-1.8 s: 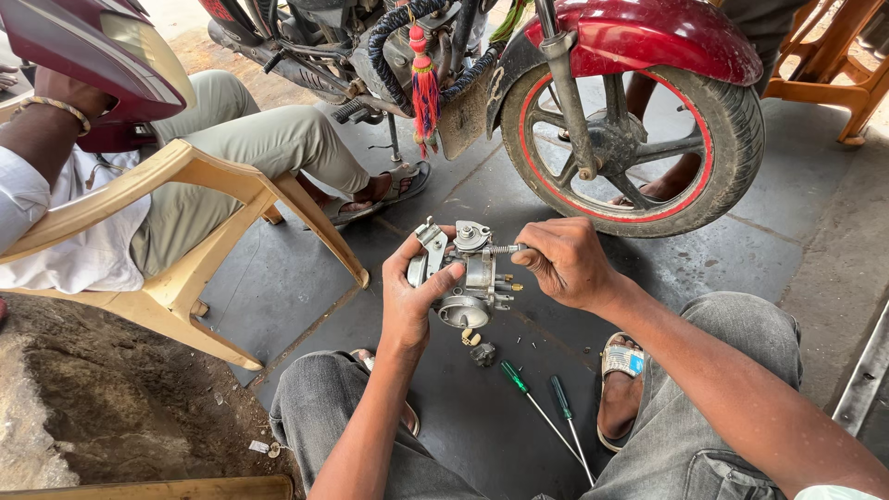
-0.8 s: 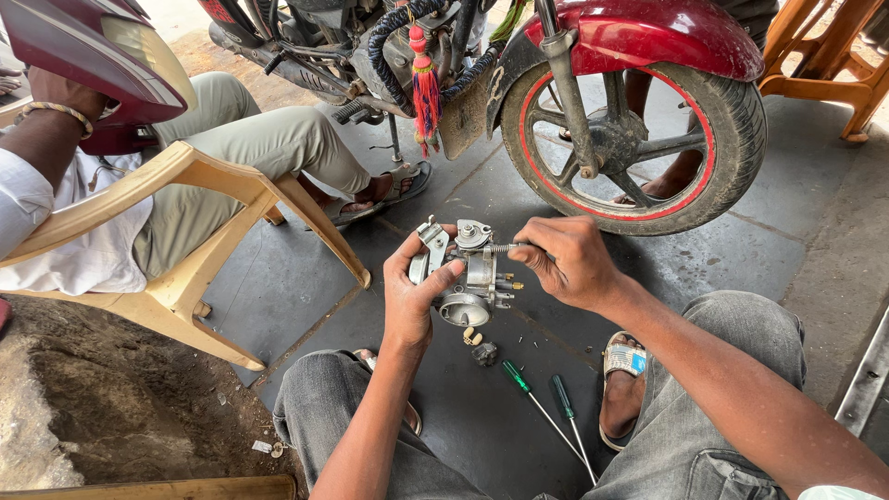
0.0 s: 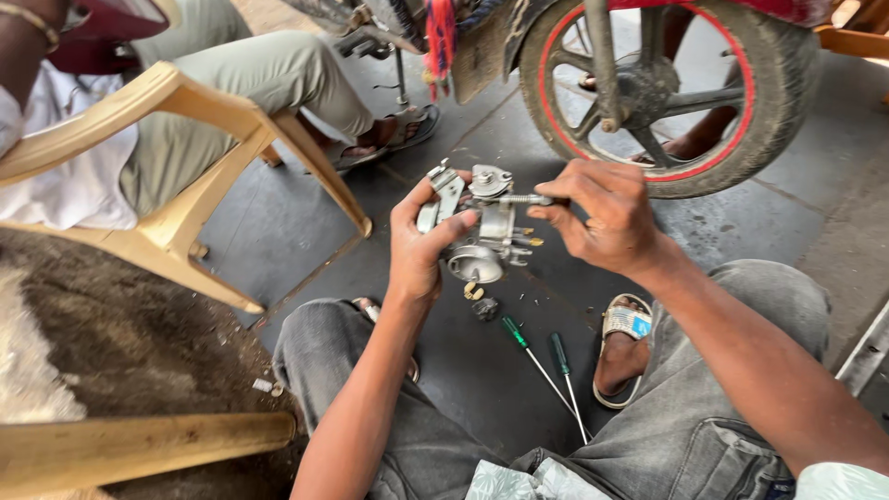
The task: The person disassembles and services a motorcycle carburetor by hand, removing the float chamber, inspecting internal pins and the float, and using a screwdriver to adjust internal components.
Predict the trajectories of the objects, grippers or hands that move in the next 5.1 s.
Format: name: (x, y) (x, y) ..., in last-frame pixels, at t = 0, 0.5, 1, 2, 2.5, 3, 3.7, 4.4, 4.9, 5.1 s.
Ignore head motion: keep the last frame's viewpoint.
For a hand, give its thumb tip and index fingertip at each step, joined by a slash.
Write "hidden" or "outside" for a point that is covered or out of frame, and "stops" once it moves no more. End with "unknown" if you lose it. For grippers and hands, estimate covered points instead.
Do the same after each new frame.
silver metal carburetor: (478, 224) (480, 221) (481, 219) (482, 220) (481, 221) (481, 220) (477, 225) (481, 222) (492, 233) (496, 241)
left hand: (471, 219)/(467, 180) (475, 223)/(472, 178) (475, 221)/(473, 177) (475, 221)/(473, 177) (473, 221)/(472, 176) (473, 218)/(472, 176) (472, 219)/(463, 183) (477, 220)/(468, 184) (496, 237)/(492, 195) (501, 242)/(491, 202)
right hand: (528, 207)/(545, 188) (528, 207)/(553, 196) (528, 213)/(546, 188) (526, 213)/(543, 192) (525, 212)/(552, 199) (542, 194)/(561, 223) (521, 208)/(538, 195) (522, 216)/(539, 202) (524, 235)/(518, 169) (515, 246)/(504, 192)

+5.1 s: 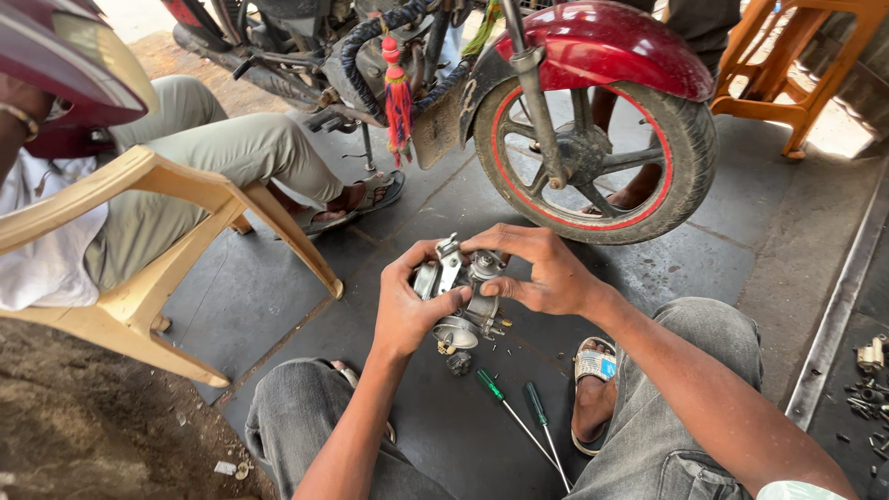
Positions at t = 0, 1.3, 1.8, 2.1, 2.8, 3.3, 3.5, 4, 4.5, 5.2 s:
silver metal carburetor: (463, 293) (463, 278) (453, 277) (453, 270) (444, 257) (457, 275) (456, 278) (448, 283) (454, 278) (441, 267)
left hand: (467, 294)/(456, 257) (423, 246)/(458, 242) (414, 240)/(448, 242) (414, 240)/(434, 239) (399, 237)/(414, 233) (421, 239)/(449, 240) (424, 239)/(444, 239) (420, 243)/(432, 243) (421, 245)/(430, 243) (437, 250)/(414, 232)
right hand: (479, 296)/(467, 248) (503, 290)/(489, 250) (495, 287)/(486, 246) (488, 271)/(490, 239) (495, 251)/(492, 216) (505, 287)/(485, 246) (497, 292)/(484, 245) (485, 295)/(470, 258) (483, 293)/(489, 264) (472, 277)/(503, 268)

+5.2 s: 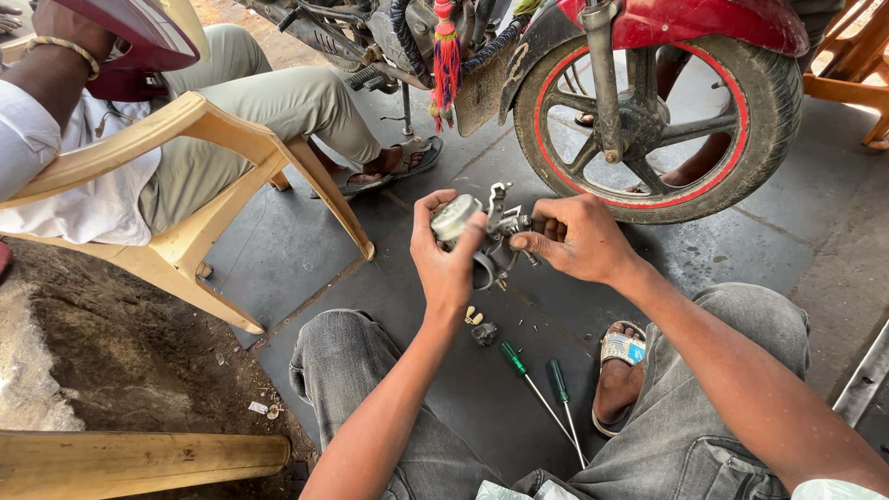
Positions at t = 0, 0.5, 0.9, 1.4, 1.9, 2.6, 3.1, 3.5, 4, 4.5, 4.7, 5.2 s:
silver metal carburetor: (482, 236) (488, 233) (485, 235) (494, 250) (490, 248) (491, 257) (493, 258) (496, 263) (493, 248) stops
left hand: (479, 217)/(456, 198) (515, 234)/(468, 197) (475, 215)/(459, 196) (471, 210)/(483, 202) (474, 214)/(471, 203) (478, 221)/(469, 206) (468, 217)/(474, 214) (474, 215)/(495, 220) (460, 207)/(473, 217) (454, 205)/(467, 214) (456, 207)/(471, 214) (451, 209)/(463, 216)
right hand: (513, 247)/(544, 241) (523, 240)/(538, 250) (513, 261)/(522, 214) (538, 279)/(530, 230) (526, 273)/(550, 238) (522, 285)/(557, 250) (527, 285)/(538, 243) (533, 289)/(533, 248) (516, 242)/(528, 234) (526, 248)/(513, 215) (527, 254)/(513, 220) (509, 239)/(527, 213)

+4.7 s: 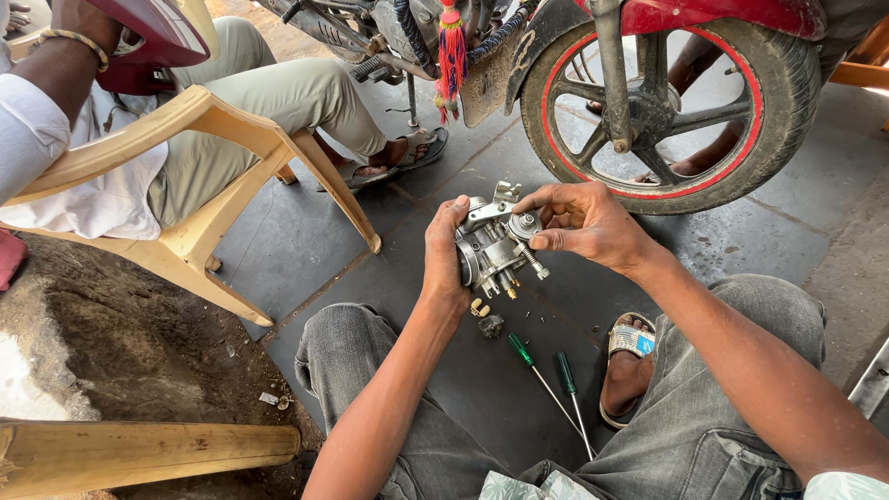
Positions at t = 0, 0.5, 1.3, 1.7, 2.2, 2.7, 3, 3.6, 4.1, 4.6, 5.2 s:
silver metal carburetor: (493, 242) (495, 237) (493, 236) (498, 248) (493, 236) (495, 240) (488, 230) (501, 233) (499, 235) (510, 224) (482, 231)
left hand: (461, 200)/(476, 208) (456, 203)/(468, 210) (457, 199)/(473, 202) (473, 207)/(479, 209) (461, 194)/(475, 200) (463, 198)/(479, 204) (447, 197)/(459, 196) (469, 202)/(467, 196) (463, 195)/(475, 198) (479, 202)/(502, 193) (445, 209)/(470, 190)
right hand: (533, 248)/(518, 214) (514, 233)/(532, 207) (536, 240)/(524, 203) (539, 259)/(543, 214) (539, 238)/(524, 204) (535, 250)/(532, 204) (564, 200)/(575, 153) (528, 254)/(529, 197) (520, 228)/(524, 199) (532, 211)/(540, 178) (543, 202)/(540, 164)

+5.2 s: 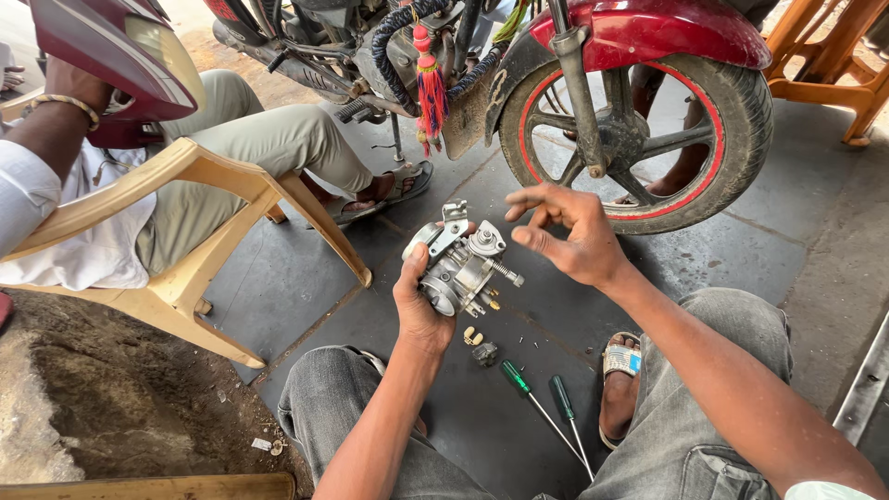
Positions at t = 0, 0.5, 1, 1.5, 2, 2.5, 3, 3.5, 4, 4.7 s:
left hand: (422, 247)/(446, 226) (425, 250)/(454, 226) (434, 245)/(460, 231) (428, 246)/(451, 224) (452, 258)/(445, 219) (447, 231)/(460, 223) (447, 226)/(459, 223) (442, 226)/(445, 220) (443, 228)/(452, 222) (422, 226)/(463, 227)
right hand: (515, 236)/(510, 199) (517, 269)/(498, 226) (516, 278)/(505, 241) (522, 252)/(520, 222) (511, 273)/(503, 226) (523, 273)/(507, 236) (521, 272)/(506, 235) (496, 245)/(500, 231) (506, 269)/(498, 232) (504, 261)/(522, 248)

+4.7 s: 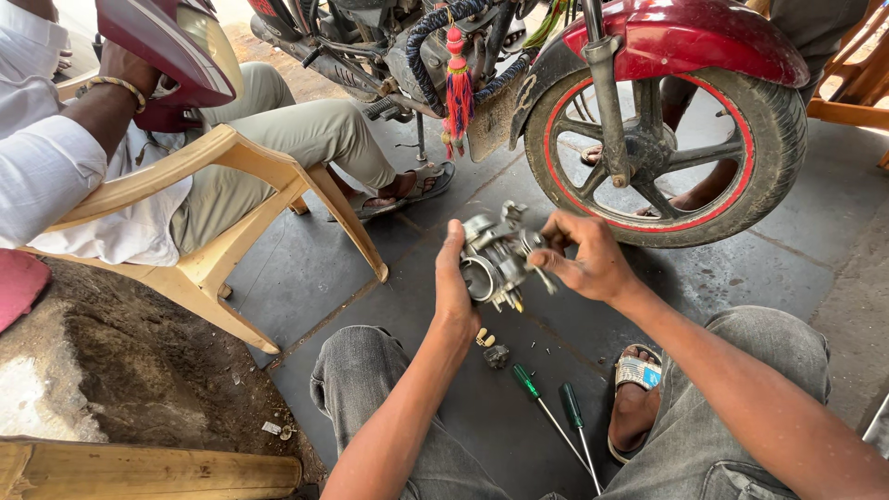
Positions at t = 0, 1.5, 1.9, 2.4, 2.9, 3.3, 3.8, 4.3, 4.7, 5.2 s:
silver metal carburetor: (499, 257) (516, 229) (498, 253) (498, 258) (506, 262) (508, 262) (503, 265) (502, 263) (501, 264) (499, 251)
left hand: (453, 223)/(492, 227) (479, 252)/(459, 211) (432, 231)/(472, 207) (476, 248)/(482, 224) (478, 243)/(492, 220) (478, 240)/(493, 219) (474, 245)/(489, 226) (474, 243)/(487, 226) (470, 241)/(485, 225) (460, 234)/(476, 217)
right hand: (532, 261)/(549, 249) (546, 263)/(528, 238) (518, 296)/(521, 238) (511, 300)/(516, 240) (516, 298)/(526, 244) (510, 302)/(528, 239) (515, 308)/(520, 251) (511, 305)/(514, 253) (509, 304)/(519, 249) (516, 289)/(537, 235)

